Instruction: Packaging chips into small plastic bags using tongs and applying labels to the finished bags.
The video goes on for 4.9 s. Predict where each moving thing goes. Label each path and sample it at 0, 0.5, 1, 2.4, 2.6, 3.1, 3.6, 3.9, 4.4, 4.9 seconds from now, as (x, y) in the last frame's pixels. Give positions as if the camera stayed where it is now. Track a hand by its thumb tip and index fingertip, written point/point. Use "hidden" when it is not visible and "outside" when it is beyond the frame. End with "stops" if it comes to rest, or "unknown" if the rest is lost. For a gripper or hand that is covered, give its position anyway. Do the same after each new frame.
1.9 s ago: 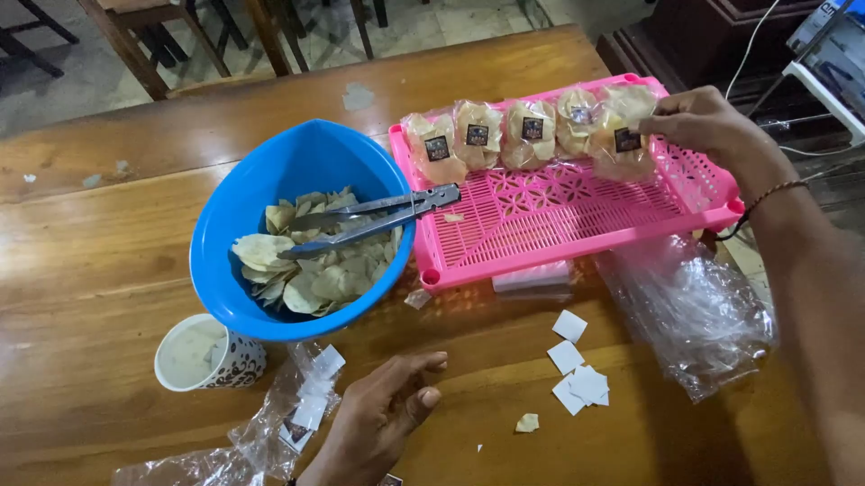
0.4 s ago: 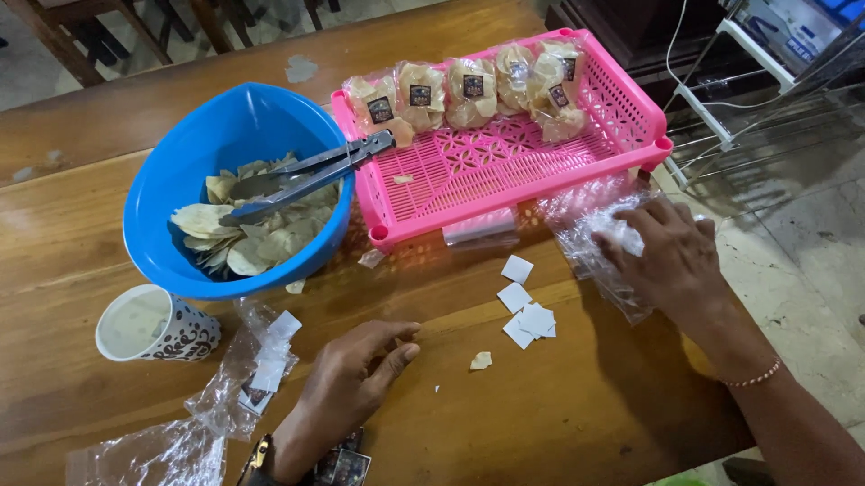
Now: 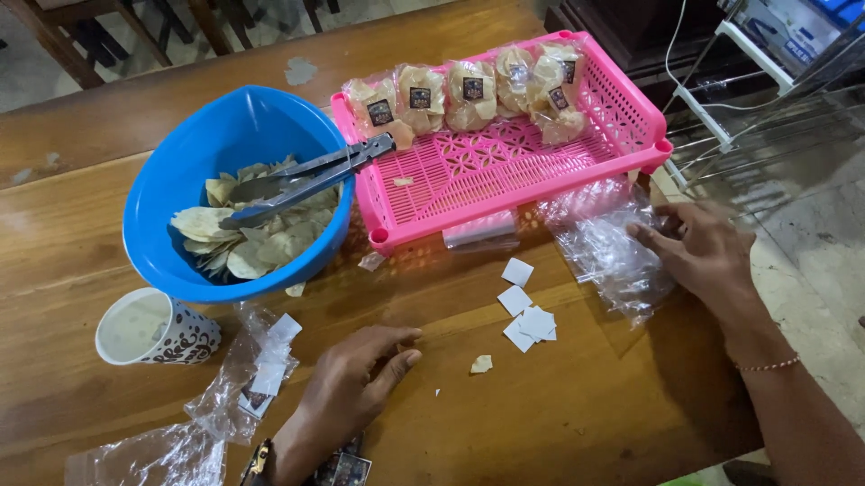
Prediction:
small clear plastic bag: (611, 250) (615, 244) (623, 191) (411, 294) (407, 287) (406, 291) (413, 296) (404, 283) (385, 296) (400, 294)
left hand: (416, 357)/(418, 331) (416, 357)/(418, 332) (427, 351)/(437, 331) (403, 251)/(420, 241) (421, 252)/(422, 231) (407, 237)/(406, 236) (404, 230)/(416, 234) (406, 226)/(405, 227) (415, 233)/(391, 250) (430, 247)/(398, 254)
right hand: (629, 229)/(652, 212) (656, 206)/(672, 208) (698, 205)/(707, 214) (446, 253)/(426, 240) (441, 240)/(430, 233) (445, 236)/(434, 224) (437, 233)/(493, 246) (439, 234)/(427, 192) (435, 238)/(417, 192) (437, 251)/(429, 230)

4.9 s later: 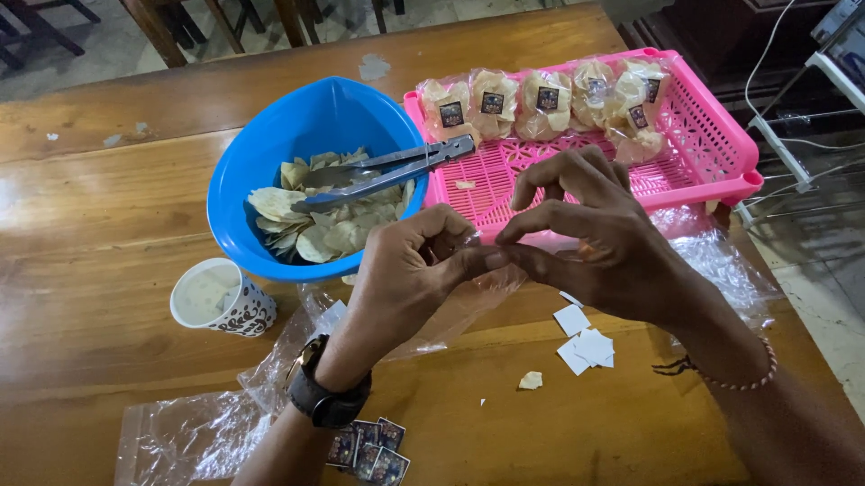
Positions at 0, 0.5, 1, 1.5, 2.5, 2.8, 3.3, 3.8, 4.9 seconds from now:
small clear plastic bag: (466, 301) (462, 311) (482, 274) (492, 262) (510, 249) (514, 248) (540, 238) (538, 239) (547, 233)
left hand: (504, 258)/(469, 260) (500, 250)/(459, 263) (513, 272)/(498, 222) (493, 266)/(480, 281) (479, 278)/(481, 287) (498, 283)/(473, 291) (486, 277)/(485, 279) (502, 277)/(444, 284) (490, 257)/(478, 268)
right hand: (509, 262)/(506, 240) (509, 253)/(503, 235) (533, 211)/(533, 213) (536, 215)/(531, 218) (566, 242)/(551, 238) (543, 257)/(535, 245) (620, 234)/(600, 228) (615, 246)/(598, 235) (663, 232)/(632, 237)

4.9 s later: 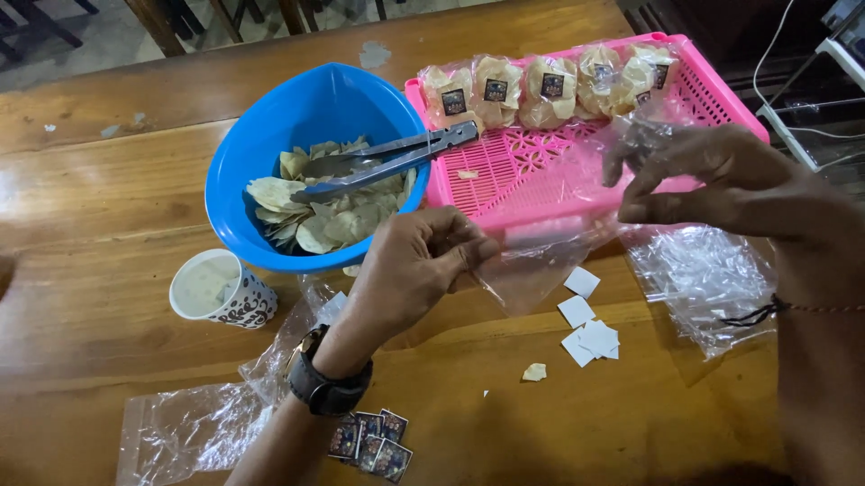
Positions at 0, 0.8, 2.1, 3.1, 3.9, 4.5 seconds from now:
small clear plastic bag: (554, 223) (545, 252) (508, 292) (510, 294) (270, 211) (444, 326)
metal tongs: (388, 159) (388, 159) (388, 159) (388, 159) (388, 159) (373, 140)
left hand: (495, 248)/(483, 259) (520, 296)/(520, 235) (531, 343)/(557, 301) (535, 359)/(528, 353) (325, 274)/(350, 192) (471, 374)/(491, 315)
right hand: (676, 221)/(643, 225) (632, 268)/(602, 259) (566, 332)/(548, 325) (583, 350)/(544, 314) (384, 198)/(379, 134) (384, 179)/(431, 136)

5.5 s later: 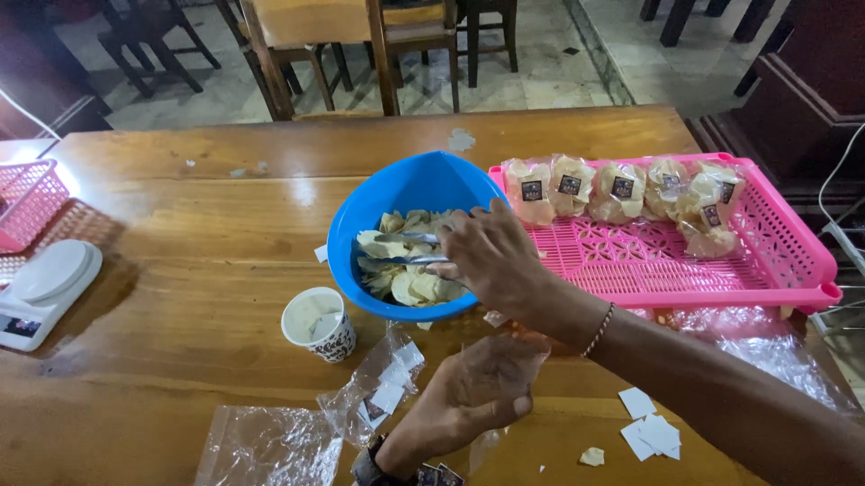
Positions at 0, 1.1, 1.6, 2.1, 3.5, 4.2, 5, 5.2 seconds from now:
metal tongs: (432, 248) (496, 238) (514, 232) (541, 223) (533, 212) (506, 200) (493, 198) (502, 203)
round pale chip: hidden (415, 229) (423, 222) (453, 209) (465, 241) hidden hidden hidden
left hand: (533, 396)/(542, 345) (543, 392)/(543, 340) (530, 384)/(527, 324) (524, 386)/(532, 335) (527, 396)/(533, 355) (524, 403)/(535, 364) stops
right hand: (430, 270)/(439, 234) (498, 258)/(512, 224) (511, 246)/(533, 241) (561, 250)/(568, 221) (543, 245)/(554, 192) (548, 193)/(507, 165) (543, 188)/(519, 177) (556, 186)/(537, 183)

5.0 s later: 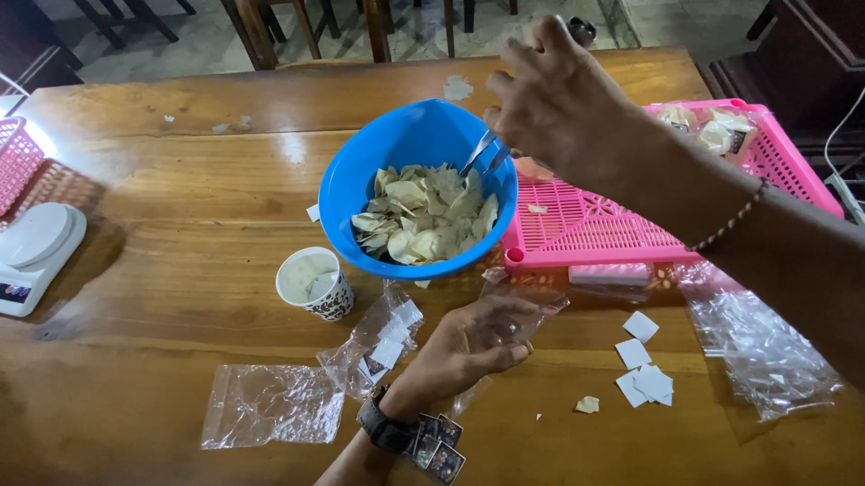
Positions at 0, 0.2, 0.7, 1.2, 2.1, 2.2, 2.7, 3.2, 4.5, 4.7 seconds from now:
small clear plastic bag: (511, 319) (511, 319) (498, 317) (480, 311) (482, 305) (482, 308) (480, 308) (482, 316) (492, 328) (499, 337)
metal tongs: (497, 146) (506, 151) (564, 149) (606, 193) (628, 238) (622, 242) (636, 234) (612, 253) (619, 213) (628, 214)
large curved chip: hidden (476, 197) (470, 184) (490, 191) (507, 247) (505, 256) (513, 245) (494, 277) (501, 206) (508, 206)
left hand: (528, 353)/(537, 317) (529, 352)/(540, 317) (521, 345)/(526, 308) (503, 321)/(508, 283) (507, 316)/(516, 276) (506, 317)/(508, 297) (505, 309)/(512, 311) (510, 314)/(523, 306) (506, 300)/(528, 291) (509, 315)/(522, 313)
right hand: (550, 134)/(525, 123) (564, 132)/(543, 129) (585, 166)/(593, 137) (642, 213)/(642, 184) (670, 258)/(654, 231) (664, 264)/(651, 237) (682, 250)/(665, 224) (662, 276)/(640, 249) (666, 233)/(654, 205) (672, 235)/(662, 209)

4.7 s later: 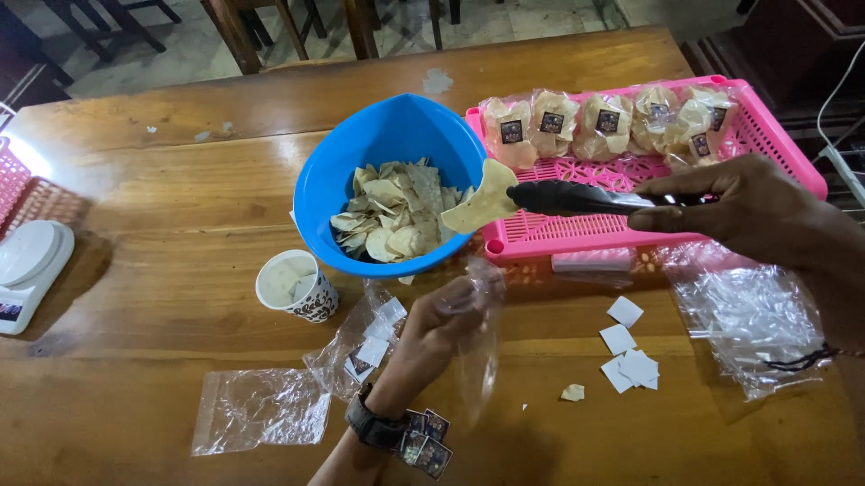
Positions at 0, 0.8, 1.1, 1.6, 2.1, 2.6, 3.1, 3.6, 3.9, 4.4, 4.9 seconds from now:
small clear plastic bag: (477, 331) (485, 340) (484, 340) (492, 350) (482, 304) (511, 313) (515, 310) (512, 285) (505, 294) (505, 313) (524, 280)
metal tongs: (601, 200) (578, 194) (512, 191) (516, 225) (545, 184) (570, 212) (569, 212) (561, 184) (578, 207) (539, 250) (625, 170)
large curved chip: (482, 198) (461, 191) hidden hidden hidden hidden hidden hidden hidden hidden hidden
left hand: (486, 308)/(499, 306) (494, 305)/(473, 337) (490, 301)/(496, 316) (510, 310)/(511, 318) (503, 288)/(506, 259) (532, 266)/(537, 241) (498, 274)/(487, 262) (487, 244)/(513, 228) (483, 241)/(509, 221) (510, 252)/(504, 259) (519, 273)/(509, 207)
right hand: (643, 219)/(637, 192) (621, 214)/(616, 192) (523, 211)/(531, 163) (556, 283)/(548, 274) (527, 255)/(530, 252) (551, 272)/(558, 271) (555, 267)/(560, 268) (537, 239)/(556, 260) (547, 262)/(555, 281) (527, 324)/(538, 314) (562, 258)/(561, 249)

